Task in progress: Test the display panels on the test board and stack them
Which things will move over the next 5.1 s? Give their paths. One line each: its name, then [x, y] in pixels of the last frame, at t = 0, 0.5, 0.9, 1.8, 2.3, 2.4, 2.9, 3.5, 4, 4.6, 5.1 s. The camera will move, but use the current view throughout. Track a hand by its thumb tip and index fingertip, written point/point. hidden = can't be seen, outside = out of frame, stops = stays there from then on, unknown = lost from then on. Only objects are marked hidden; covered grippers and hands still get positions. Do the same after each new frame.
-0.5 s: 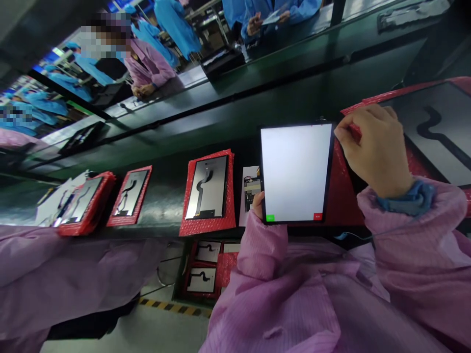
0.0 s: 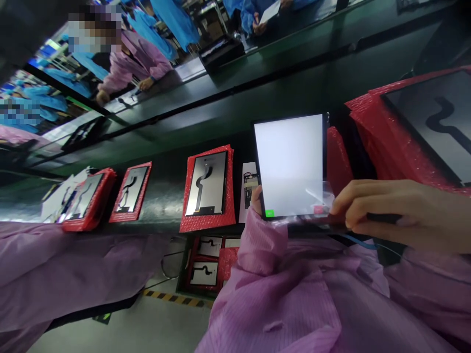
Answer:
display panel with flex cable: [291, 167] [291, 166] [291, 165] [289, 165] [291, 169] [294, 170] [312, 174] [313, 173] [315, 172] stops
clear protective film: [305, 191] [283, 168] [304, 165] [346, 181] [293, 168] hidden hidden hidden hidden hidden hidden
right hand: [348, 222]/[350, 234] [266, 123]/[279, 128] [320, 134]/[321, 122] [346, 128]/[357, 134] [317, 127]/[315, 112] [322, 124]/[313, 110] [327, 137]/[301, 136] [320, 140]/[301, 137] unknown

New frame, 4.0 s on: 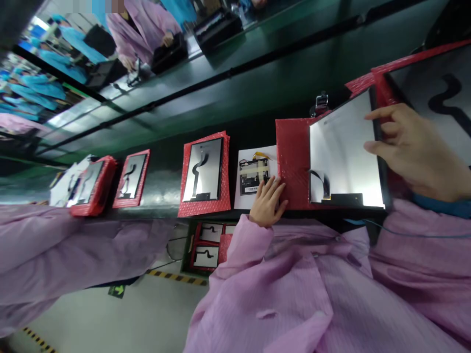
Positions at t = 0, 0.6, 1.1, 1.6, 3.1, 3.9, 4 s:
red bubble wrap sleeve: [302, 165] [302, 165] [302, 165] [302, 165] [302, 165] [315, 156] [310, 155]
orange ribbon cable: [261, 155] [261, 155] [265, 159] [269, 158] hidden [255, 140] [255, 140]
left hand: [286, 201]/[286, 185] [280, 195]/[281, 182] [266, 155]/[268, 158] [269, 161]/[269, 168] [254, 151]/[261, 153] [295, 182]/[274, 162] [292, 178]/[278, 166]

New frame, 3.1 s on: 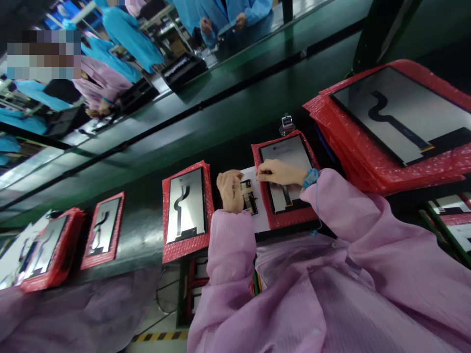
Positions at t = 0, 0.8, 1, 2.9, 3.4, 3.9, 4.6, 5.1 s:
display panel with flex cable: [289, 171] [292, 168] [288, 169] [186, 206] stops
red bubble wrap sleeve: [289, 180] [291, 172] [288, 171] [189, 213] stops
display panel with flex cable: [401, 114] [401, 114] [401, 114] [401, 114] [401, 114] [401, 114] [341, 162] [290, 179]
red bubble wrap sleeve: [396, 122] [396, 122] [396, 122] [396, 122] [396, 122] [403, 131] [348, 171] [291, 186]
left hand: [234, 177]/[242, 177] [279, 198]/[256, 183] [275, 196]/[261, 186] [243, 180]/[244, 174] [364, 157]/[359, 170] [387, 161]/[360, 187] [313, 179]/[303, 173] [275, 195]/[268, 189]

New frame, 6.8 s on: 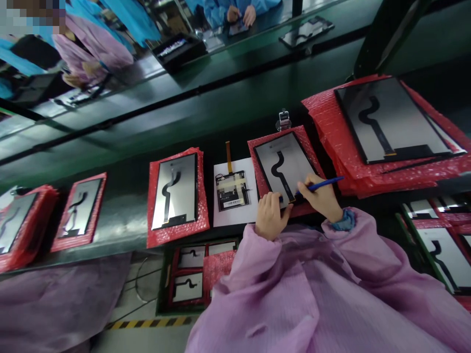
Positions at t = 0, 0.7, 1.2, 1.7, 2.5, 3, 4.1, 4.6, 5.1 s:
blue pen: [319, 185] [467, 170] [464, 121] [447, 181] [321, 209] [318, 160] [322, 153] stops
blue pen cap: [289, 224] [279, 200] [279, 202] [291, 214] [294, 226] hidden hidden hidden hidden
orange ribbon cable: [228, 156] [228, 156] [228, 156] [228, 156] [228, 156] [228, 156] [214, 149] [233, 145] [241, 155]
left hand: [290, 202]/[283, 198] [288, 204]/[282, 200] [288, 204]/[281, 201] [290, 217]/[296, 212] [294, 226]/[289, 202] [279, 201]/[273, 185] [225, 142]/[219, 138] [232, 146]/[239, 154] [239, 157]/[243, 158]
right hand: [296, 182]/[309, 191] [419, 144]/[419, 158] [402, 134]/[417, 140] [399, 174]/[389, 182] [295, 207]/[291, 214] [317, 168]/[315, 155] [273, 175]/[272, 153] [267, 155]/[263, 146] [256, 167]/[266, 170]

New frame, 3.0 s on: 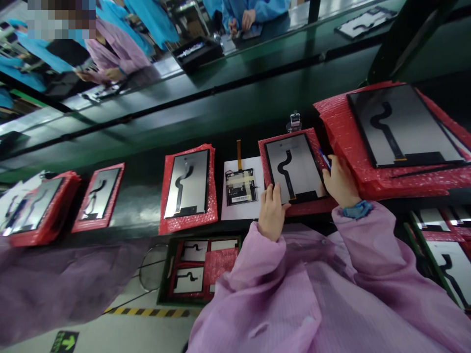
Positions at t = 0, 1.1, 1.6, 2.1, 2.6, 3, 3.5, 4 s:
orange ribbon cable: [238, 154] [226, 146] [245, 143] [250, 153] [256, 161] [252, 160] [258, 164] [259, 165]
left hand: [285, 200]/[280, 183] [237, 140]/[231, 136] [244, 144]/[249, 152] [250, 155]/[253, 157] [257, 164]/[259, 167] [258, 163]/[257, 169] [261, 166]/[259, 173] [261, 166]/[261, 173]
right hand: [325, 170]/[324, 158] [281, 175]/[281, 153] [277, 154]/[273, 145] [266, 165]/[275, 169] [261, 170]/[273, 171] [265, 165]/[271, 168] stops

